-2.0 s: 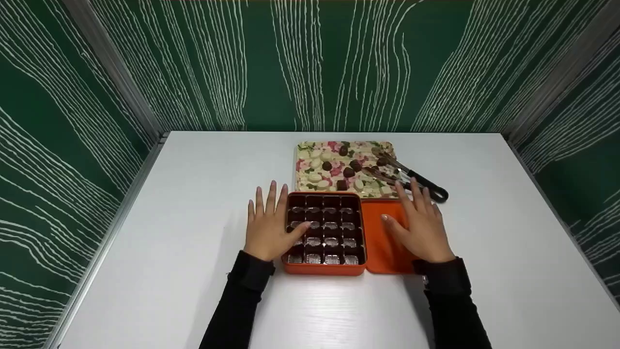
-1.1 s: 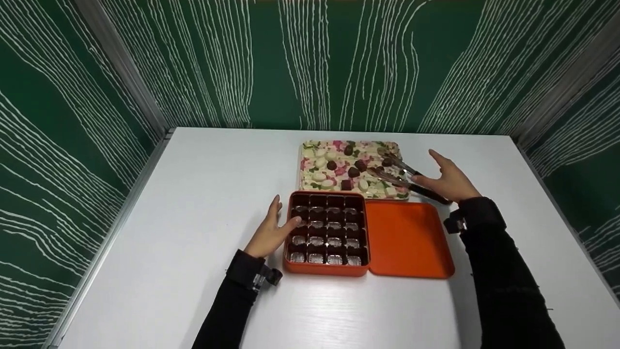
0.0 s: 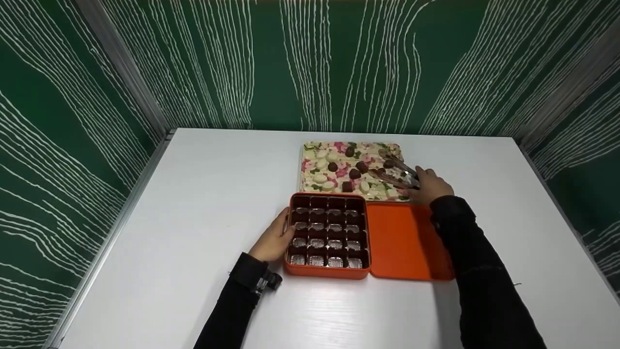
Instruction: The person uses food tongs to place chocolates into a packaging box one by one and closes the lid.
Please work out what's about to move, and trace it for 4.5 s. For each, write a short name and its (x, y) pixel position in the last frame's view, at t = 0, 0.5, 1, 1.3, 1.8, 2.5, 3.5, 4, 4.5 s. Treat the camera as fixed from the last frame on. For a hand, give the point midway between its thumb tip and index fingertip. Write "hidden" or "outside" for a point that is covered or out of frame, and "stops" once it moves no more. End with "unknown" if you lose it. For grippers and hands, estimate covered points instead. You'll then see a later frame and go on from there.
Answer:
metal tongs with black handles: (407, 176) (414, 171) (427, 166) (432, 187) (432, 198) (424, 194) (418, 194) (419, 192) (395, 179)
square white chocolate: hidden (391, 193) (391, 193) (391, 193) hidden hidden (390, 192) (391, 186) (356, 171)
right hand: (422, 178) (429, 180) (438, 173) (442, 190) (445, 203) (437, 200) (436, 201) (431, 195) (407, 182)

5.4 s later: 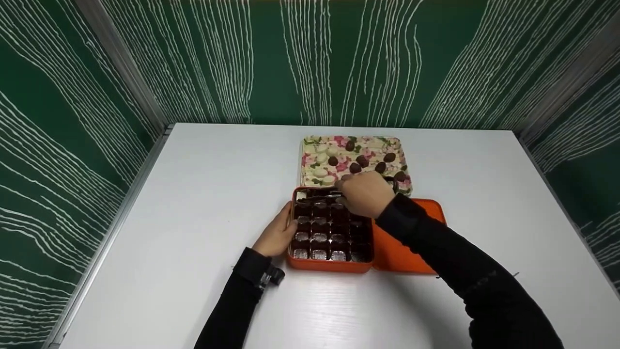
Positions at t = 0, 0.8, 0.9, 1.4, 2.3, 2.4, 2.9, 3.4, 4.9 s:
metal tongs with black handles: (337, 195) (320, 191) (318, 191) (325, 183) (392, 175) (398, 183) (397, 188) (395, 187) (358, 197)
oval white chocolate: (365, 180) (365, 180) (365, 180) (365, 180) (365, 180) (365, 180) (365, 180) (366, 182) (318, 198)
right hand: (354, 195) (336, 185) (336, 185) (344, 176) (411, 180) (412, 184) (412, 193) (412, 189) (377, 200)

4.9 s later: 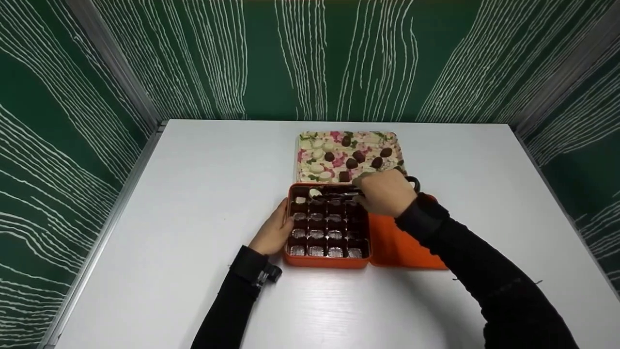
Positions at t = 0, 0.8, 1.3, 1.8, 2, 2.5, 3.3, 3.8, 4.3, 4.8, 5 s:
metal tongs with black handles: (355, 193) (336, 186) (331, 185) (348, 173) (361, 164) (384, 168) (354, 170) (351, 171) (353, 172) (365, 165) (369, 170)
right hand: (374, 196) (356, 180) (348, 178) (368, 174) (380, 167) (397, 169) (372, 172) (369, 173) (370, 172) (380, 168) (383, 174)

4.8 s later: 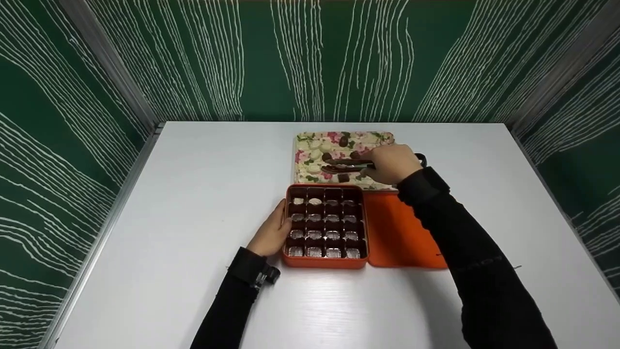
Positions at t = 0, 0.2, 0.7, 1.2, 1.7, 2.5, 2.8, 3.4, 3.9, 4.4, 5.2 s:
metal tongs with black handles: (362, 165) (366, 170) (369, 186) (358, 187) (348, 188) (356, 180) (363, 173) (361, 167) (352, 170) (354, 171) (382, 173)
oval white chocolate: (325, 167) (327, 173) (332, 194) (331, 197) stops
right hand: (377, 168) (381, 173) (388, 191) (379, 188) (364, 178) (378, 178) (381, 176) (385, 166) (375, 163) (375, 169) (399, 174)

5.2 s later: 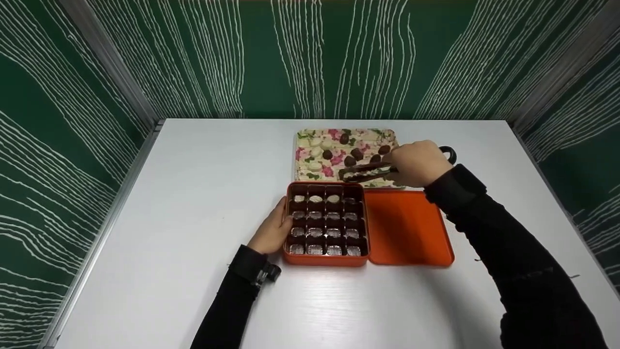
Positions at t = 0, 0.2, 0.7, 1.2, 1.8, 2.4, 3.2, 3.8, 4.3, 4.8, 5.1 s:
metal tongs with black handles: (384, 170) (388, 174) (380, 182) (367, 183) (366, 181) (375, 165) (346, 163) (346, 166) (345, 161) (338, 178) (337, 190)
small white chocolate: (347, 175) (351, 183) (351, 194) (349, 197) stops
oval white chocolate: (315, 165) (315, 165) (315, 165) (315, 165) (315, 165) (315, 165) (315, 165) (315, 167) (309, 163) (297, 188) (296, 202)
right hand: (400, 171) (402, 179) (401, 188) (386, 174) (385, 173) (390, 171) (365, 166) (362, 167) (356, 161) (350, 178) (349, 190)

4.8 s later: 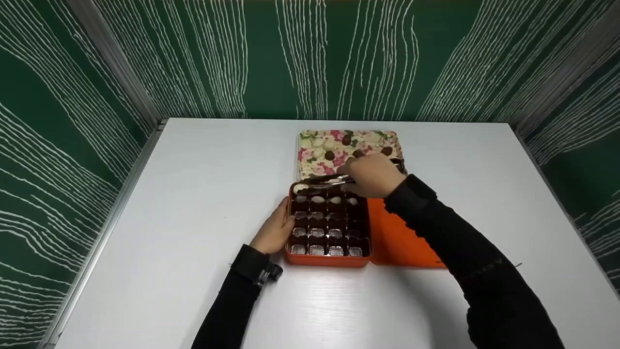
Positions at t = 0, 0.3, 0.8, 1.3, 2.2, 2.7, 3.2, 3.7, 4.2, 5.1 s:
metal tongs with black handles: (341, 179) (339, 190) (333, 195) (332, 194) (365, 153) (359, 156) (356, 159) (357, 161) (358, 162) (360, 192)
oval white chocolate: (299, 188) (298, 202) (298, 209) (301, 213) stops
round dark chocolate: (329, 155) (329, 155) (329, 155) (329, 155) (329, 155) (329, 155) (329, 155) (330, 157) (329, 158) (318, 194)
right hand: (353, 179) (352, 191) (344, 196) (344, 194) (378, 154) (374, 161) (369, 162) (371, 162) (373, 164) (373, 192)

